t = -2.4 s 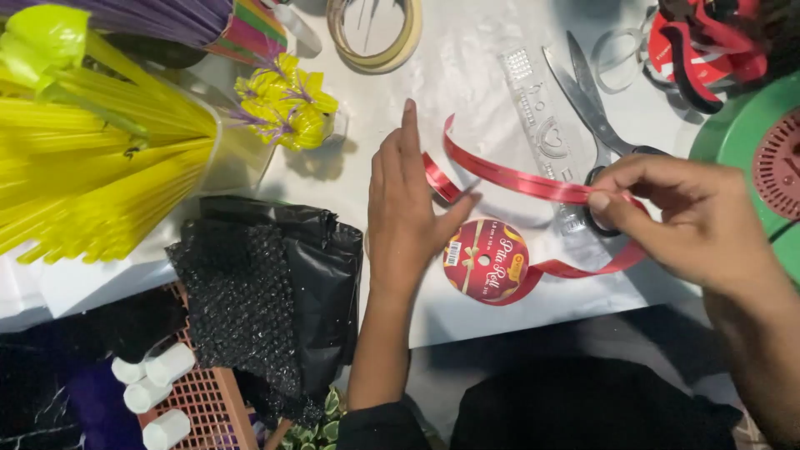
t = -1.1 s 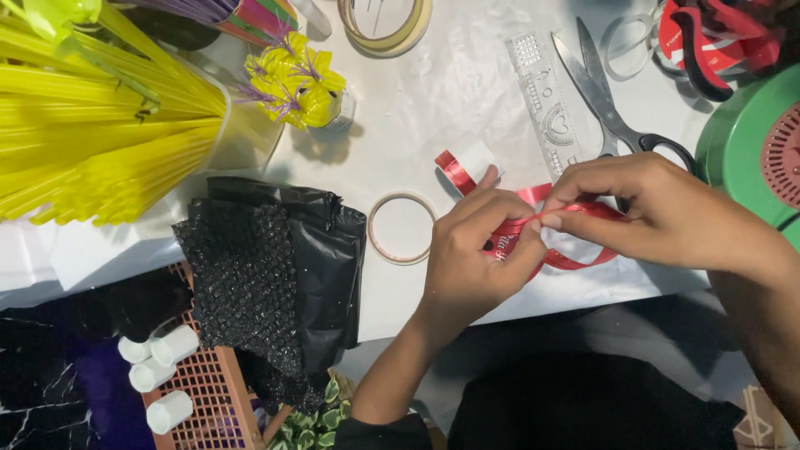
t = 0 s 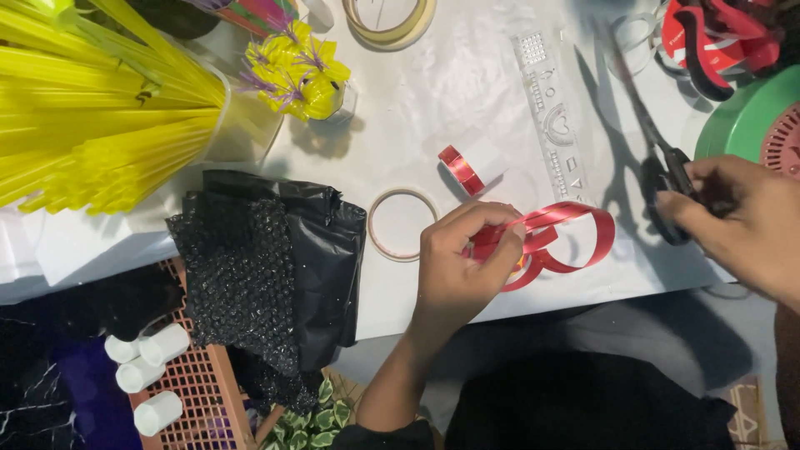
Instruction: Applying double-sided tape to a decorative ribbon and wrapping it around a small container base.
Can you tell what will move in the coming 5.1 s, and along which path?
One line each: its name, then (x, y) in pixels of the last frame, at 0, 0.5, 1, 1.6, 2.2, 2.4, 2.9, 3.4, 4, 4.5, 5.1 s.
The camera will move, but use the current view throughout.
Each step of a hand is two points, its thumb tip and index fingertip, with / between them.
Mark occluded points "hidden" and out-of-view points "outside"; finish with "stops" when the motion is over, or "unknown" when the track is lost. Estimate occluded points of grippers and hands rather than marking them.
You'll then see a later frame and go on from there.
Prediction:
short red ribbon strip: (498, 234) (510, 223) (530, 238) (537, 237) (535, 239) (533, 240) (532, 236) (522, 240) (376, 255) (382, 185) (336, 205)
black-handled scissors: (655, 140) (630, 349) (593, 307) (591, 292) (587, 294) (584, 293) (582, 290) (648, 265) (708, 214) (637, 179) (601, 159)
small white container with red band: (471, 166) (471, 166) (471, 166) (471, 166) (471, 166) (471, 166) (471, 166) (471, 166) (471, 166) (471, 166) (469, 145)
left hand: (517, 228)/(520, 233) (532, 221)/(535, 229) (557, 235)/(555, 251) (564, 238)/(556, 258) (562, 238)/(553, 262) (562, 236)/(549, 265) (561, 235)/(551, 256) (534, 238)/(529, 253) (361, 264)/(354, 255) (403, 194)/(394, 177) (496, 167)/(447, 111)
right hand: (662, 195)/(677, 190) (671, 377)/(650, 405) (623, 387)/(589, 368) (612, 362)/(577, 346) (586, 352)/(572, 346) (585, 348)/(571, 346) (582, 337)/(567, 338) (679, 341)/(596, 306) (686, 272)/(665, 241) (636, 236)/(686, 199) (512, 194)/(524, 88)

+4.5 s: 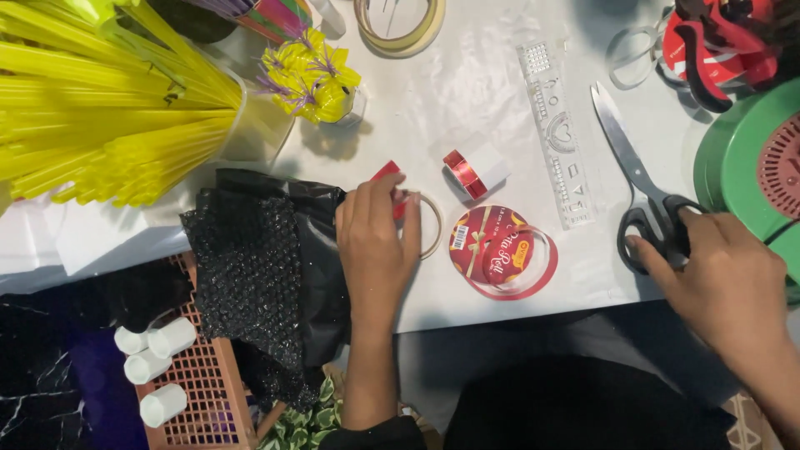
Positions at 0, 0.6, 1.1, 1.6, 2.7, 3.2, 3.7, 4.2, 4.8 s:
red ribbon spool: (491, 244) (491, 244) (491, 244) (491, 244) (491, 244) (491, 244) (497, 247) (506, 245) (548, 172)
short red ribbon strip: (392, 188) (371, 198) stops
black-handled scissors: (641, 188) (634, 158) stops
small white container with red band: (476, 170) (478, 152) (446, 119) (453, 124) (447, 89) stops
left hand: (412, 197)/(403, 180) (502, 173)/(456, 118) (458, 153)/(390, 109) (471, 166)/(394, 110) (363, 176)/(347, 160) (425, 169)/(416, 150) (508, 246)/(499, 208) (454, 200)/(470, 159) (531, 219)/(538, 105)
right hand: (640, 244)/(690, 208) (517, 199)/(531, 97) (447, 142)/(454, 65) (491, 142)/(460, 91) (448, 129)/(459, 60) (532, 266)/(519, 222) (600, 222)/(584, 179) (496, 281)/(487, 205) (567, 216)/(545, 124)

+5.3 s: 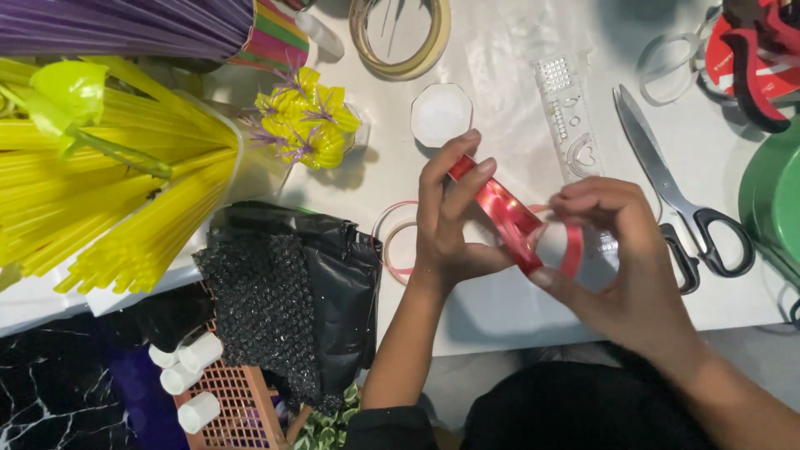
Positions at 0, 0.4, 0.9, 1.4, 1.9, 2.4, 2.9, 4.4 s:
red ribbon spool: (498, 212) (509, 218) (516, 217) (504, 214) (527, 219) (526, 234) (537, 259) (537, 250)
left hand: (545, 223)/(487, 167) (546, 230)/(514, 188) (550, 238)/(513, 196) (549, 221)/(518, 198) (532, 237)/(515, 200) (497, 232)/(528, 231) (534, 268)/(516, 260) (531, 264)/(510, 228)
right hand: (534, 270)/(569, 199) (556, 256)/(543, 261) (560, 240)/(558, 244) (547, 232)/(555, 243) (554, 237)/(572, 214) (551, 260)/(551, 230) (591, 272)/(580, 235) (590, 258)/(588, 228)

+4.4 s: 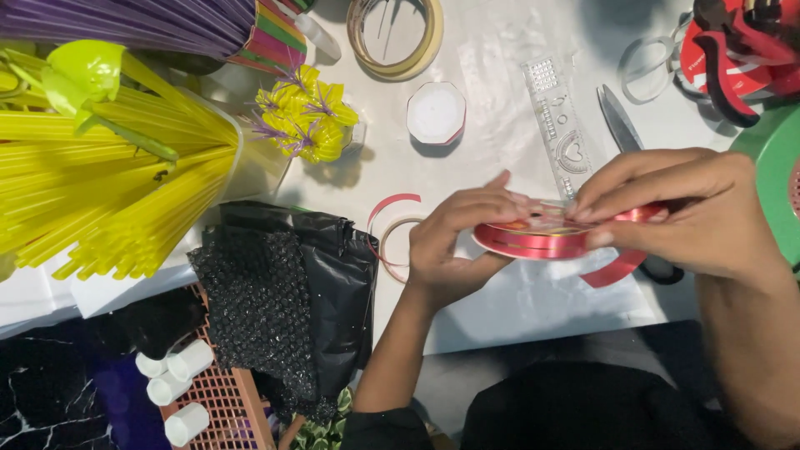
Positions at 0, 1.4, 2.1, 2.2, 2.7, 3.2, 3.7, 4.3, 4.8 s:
red ribbon spool: (535, 234) (529, 240) (542, 232) (537, 221) (530, 209) (539, 216) (530, 217) (522, 222) (523, 46)
left hand: (529, 249)/(508, 213) (508, 262)/(471, 247) (526, 239)/(514, 212) (537, 243)/(537, 214) (540, 237)/(539, 218) (535, 241)/(522, 223) (513, 242)/(496, 220) (480, 242)/(466, 206) (492, 216)/(454, 187)
right hand: (584, 244)/(581, 215) (590, 233)/(585, 194) (595, 244)/(579, 207) (570, 237)/(554, 206) (550, 235)/(553, 196) (598, 216)/(594, 194) (592, 199)/(621, 165) (559, 231)/(588, 216) (574, 21)/(580, 27)

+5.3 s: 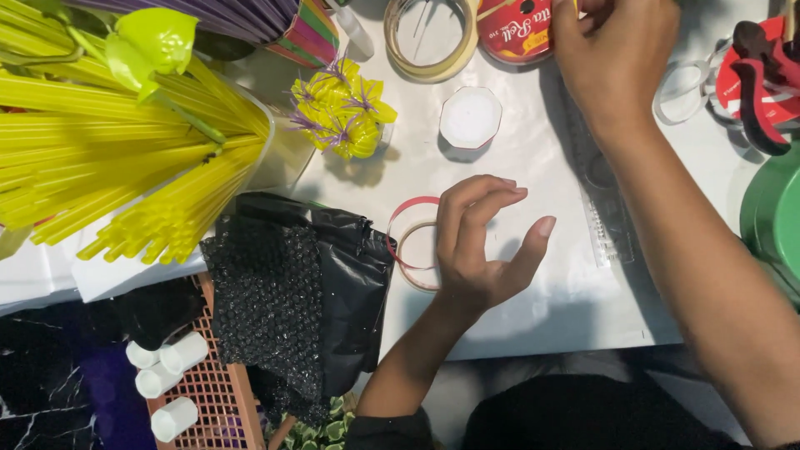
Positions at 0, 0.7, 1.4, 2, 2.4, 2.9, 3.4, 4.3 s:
red ribbon spool: (522, 20) (525, 52) stops
short red ribbon strip: (389, 228) (389, 228) (555, 209) (606, 230) (542, 281) (554, 275) (538, 285) (518, 327)
thin white double-sided tape roll: (430, 256) (430, 256) (430, 256) (430, 256) (430, 256) (430, 256) (430, 256) (440, 237)
left hand: (543, 213)/(517, 195) (643, 369)/(630, 341) (518, 217)/(528, 208) (540, 245)/(543, 239) (487, 301)/(484, 288) (474, 306)/(472, 293) (466, 313)/(470, 302) (471, 267)/(463, 265)
right hand: outside/(591, 30) (508, 236)/(500, 223) (581, 213)/(583, 206) (682, 217)/(685, 226) (608, 269)/(603, 262) (635, 240)/(629, 222) (605, 261)/(603, 250) (608, 245)/(623, 234)

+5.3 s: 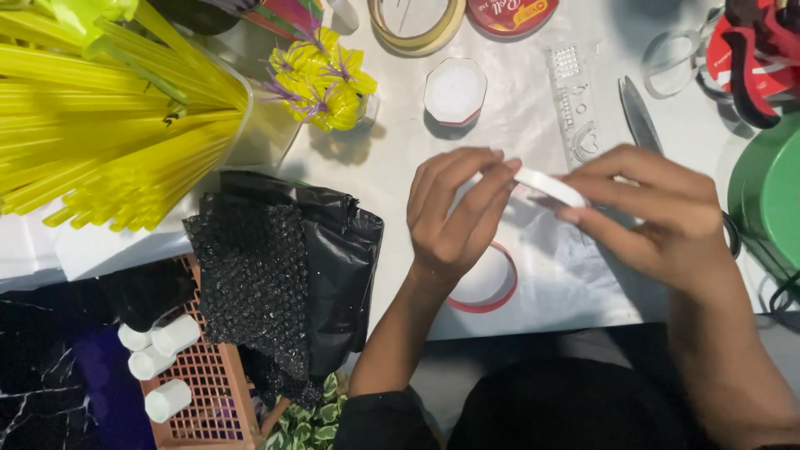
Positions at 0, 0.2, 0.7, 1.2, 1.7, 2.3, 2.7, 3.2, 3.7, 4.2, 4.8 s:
thin white double-sided tape roll: (540, 188) (554, 212) (564, 216) (568, 200) (555, 210) (548, 229) (541, 226) (539, 226) (519, 222) (481, 237) (449, 211)
left hand: (508, 169)/(510, 163) (516, 189)/(523, 188) (561, 240)/(559, 215) (556, 238)/(553, 221) (546, 232)/(561, 220) (532, 189)/(546, 162) (529, 190)/(543, 178) (538, 221)/(582, 187) (571, 254)/(576, 187) (511, 267)/(530, 211) (491, 228)/(480, 176)
right hand: (555, 209)/(553, 178) (565, 241)/(585, 191) (568, 243)/(589, 203) (590, 228)/(607, 213) (612, 245)/(603, 227) (607, 223)/(633, 205) (611, 237)/(622, 228) (602, 238)/(624, 234) (694, 193)/(774, 162) (667, 172)/(708, 168) (670, 148)/(699, 151)

